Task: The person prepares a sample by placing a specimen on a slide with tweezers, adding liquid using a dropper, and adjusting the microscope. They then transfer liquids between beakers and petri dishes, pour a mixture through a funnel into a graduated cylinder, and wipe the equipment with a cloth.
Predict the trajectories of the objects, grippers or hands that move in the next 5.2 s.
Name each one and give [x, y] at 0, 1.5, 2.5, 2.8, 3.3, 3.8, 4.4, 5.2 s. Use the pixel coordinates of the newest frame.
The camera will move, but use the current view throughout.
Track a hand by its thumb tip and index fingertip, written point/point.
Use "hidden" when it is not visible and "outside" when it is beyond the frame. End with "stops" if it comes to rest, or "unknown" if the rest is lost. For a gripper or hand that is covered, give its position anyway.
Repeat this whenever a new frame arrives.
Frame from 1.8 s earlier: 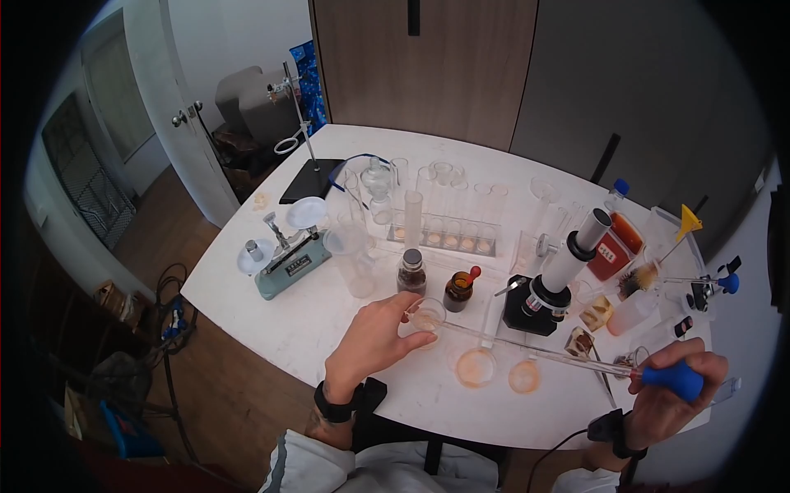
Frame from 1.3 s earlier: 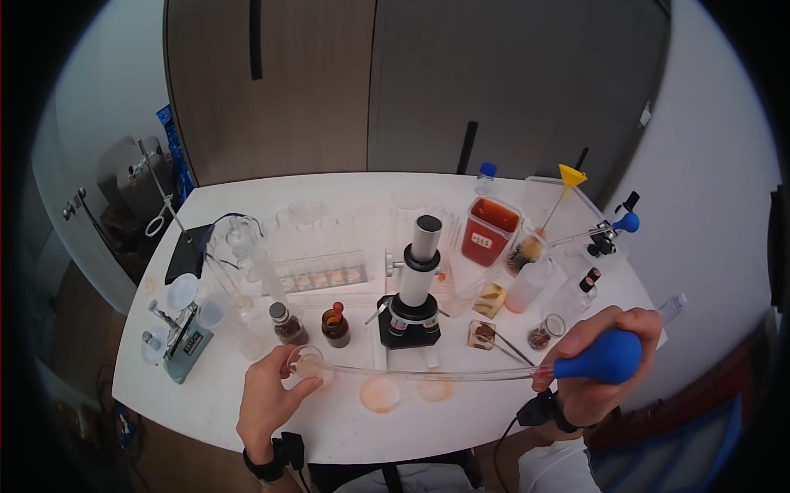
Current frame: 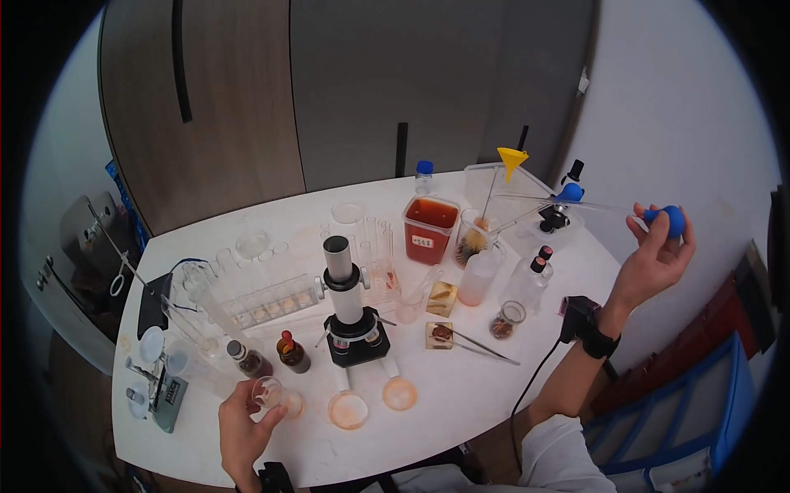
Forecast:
glass pipette with blue bulb: [592, 206] [518, 215] stops
dropper with red bulb: [286, 339] [286, 339] [280, 344] [281, 338] [264, 370] [272, 390] [277, 387] [283, 338]
right hand: [662, 214]/[675, 207] [302, 368]/[298, 354] [293, 334]/[294, 334] [289, 330]/[295, 325] [281, 369]/[287, 361] [297, 382]/[291, 377] [291, 381]/[297, 375] [304, 332]/[298, 326]

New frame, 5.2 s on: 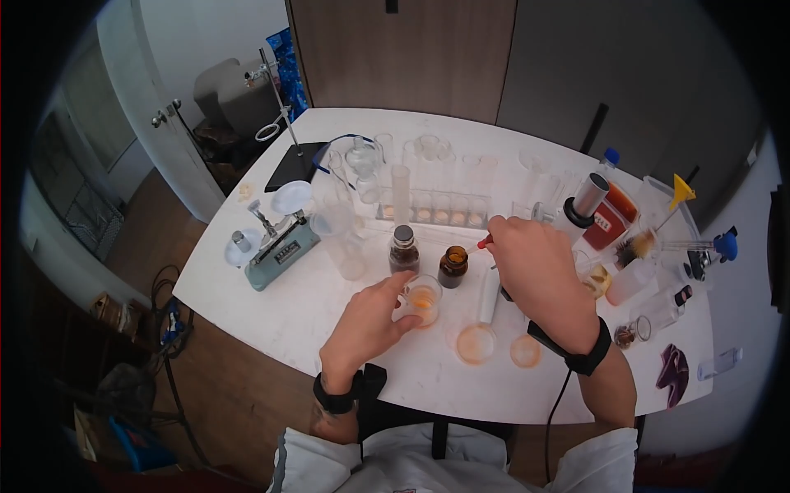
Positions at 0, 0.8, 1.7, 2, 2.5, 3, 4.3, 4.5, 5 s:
dropper with red bulb: [480, 245] [447, 244] hidden hidden hidden hidden [447, 208] [416, 215] [408, 231]
dark gray bottle stopper: [402, 233] [402, 233] [402, 234] [404, 233] [405, 235] [386, 250] [371, 318] stops
left hand: [418, 322]/[410, 276] [387, 304]/[388, 266] [411, 261]/[396, 248] [412, 261]/[395, 247] [405, 272]/[383, 231] [393, 259]/[383, 234] [370, 329]/[361, 312] stops
right hand: [506, 249]/[503, 241] [457, 241]/[460, 231] [400, 242]/[413, 233] [404, 231]/[414, 229] [414, 231]/[407, 225] [387, 238]/[388, 244] [453, 202]/[461, 199] [425, 202]/[436, 200] [410, 222]/[415, 221]

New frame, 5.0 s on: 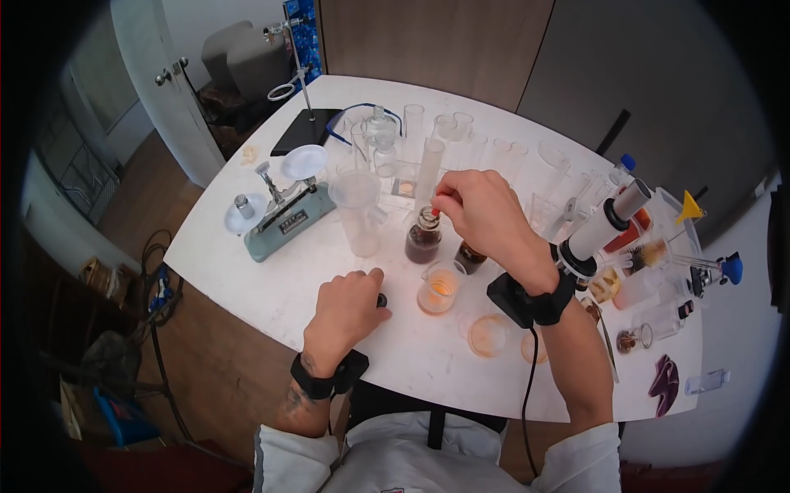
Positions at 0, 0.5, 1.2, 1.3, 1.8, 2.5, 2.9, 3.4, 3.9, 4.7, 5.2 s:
dropper with red bulb: [436, 211] [439, 209] [471, 262] [469, 264] [471, 263] [476, 261] [513, 221] [497, 231] [493, 235] [477, 232] [477, 232]
dark gray bottle stopper: [381, 299] [381, 299] [381, 299] [381, 298] [380, 299] [383, 298] [384, 299] [384, 298] [383, 297] [422, 219] [431, 214]
left hand: [381, 315]/[372, 291] [383, 312]/[371, 292] [383, 312]/[370, 289] [383, 312]/[370, 289] [383, 312]/[372, 287] [381, 307]/[372, 292] [378, 304]/[373, 293] [379, 304]/[377, 291] [379, 305]/[376, 294] [427, 230]/[423, 218] [435, 220]/[432, 208]
right hand: [440, 200]/[444, 201] [447, 201]/[454, 196] [488, 250]/[495, 248] [487, 250]/[494, 248] [488, 250]/[496, 248] [499, 250]/[505, 246] [532, 215]/[534, 206] [510, 223]/[511, 221] [505, 226]/[505, 220] [518, 283]/[528, 261] [584, 318]/[593, 292]

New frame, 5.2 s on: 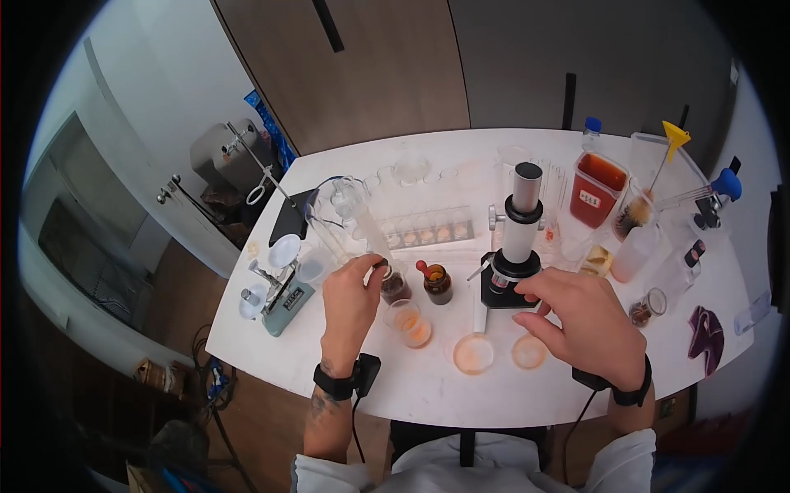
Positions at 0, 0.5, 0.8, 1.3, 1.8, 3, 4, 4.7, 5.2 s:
translucent plastic wash bottle: [636, 251] [636, 251] [636, 251] [636, 251] [636, 251] [636, 251] [639, 226] [643, 227] [631, 227]
left hand: [382, 270]/[378, 261] [378, 277]/[378, 265] [379, 275]/[378, 264] [368, 286]/[379, 263] [369, 280]/[378, 265] [359, 323]/[357, 326] [359, 326]/[356, 323] stops
right hand: [524, 321]/[526, 294] [541, 305]/[544, 277] [569, 288]/[572, 259] [606, 249]/[607, 226] [675, 213]/[673, 210] [643, 250]/[660, 228] [637, 233]/[656, 212] [637, 219]/[652, 209] [623, 224]/[637, 208]

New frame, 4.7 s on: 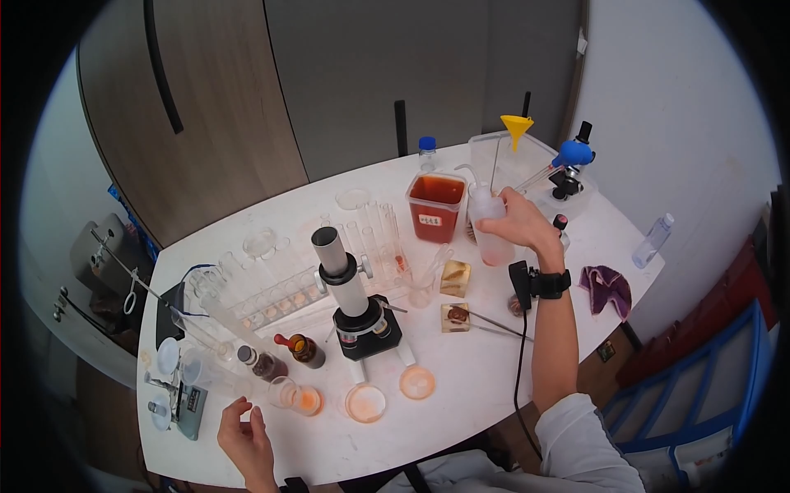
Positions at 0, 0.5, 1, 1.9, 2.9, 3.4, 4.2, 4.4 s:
translucent plastic wash bottle: [490, 228] [479, 231] [476, 231] [476, 236] stops
right hand: [480, 224]/[496, 207] [467, 233]/[481, 211] [462, 231]/[480, 211] [463, 232]/[478, 210] [456, 232]/[470, 212] [447, 235]/[460, 216] stops

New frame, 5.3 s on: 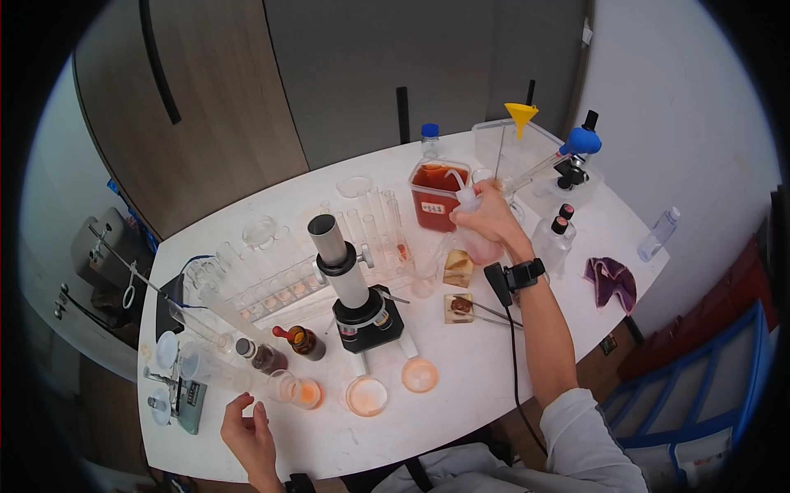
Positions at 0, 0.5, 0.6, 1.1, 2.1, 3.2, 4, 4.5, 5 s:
translucent plastic wash bottle: [478, 228] [476, 229] [476, 229] [480, 223] [363, 445] stops
left hand: [257, 405]/[248, 398] [257, 405]/[250, 399] [257, 405]/[250, 400] [257, 406]/[250, 402] [385, 477]/[350, 446] [373, 464]/[351, 458] stops
right hand: [452, 217]/[469, 197] [448, 219]/[471, 193] [448, 219]/[471, 194] [465, 212]/[470, 192] [359, 470]/[341, 409] [350, 463]/[350, 433] stops

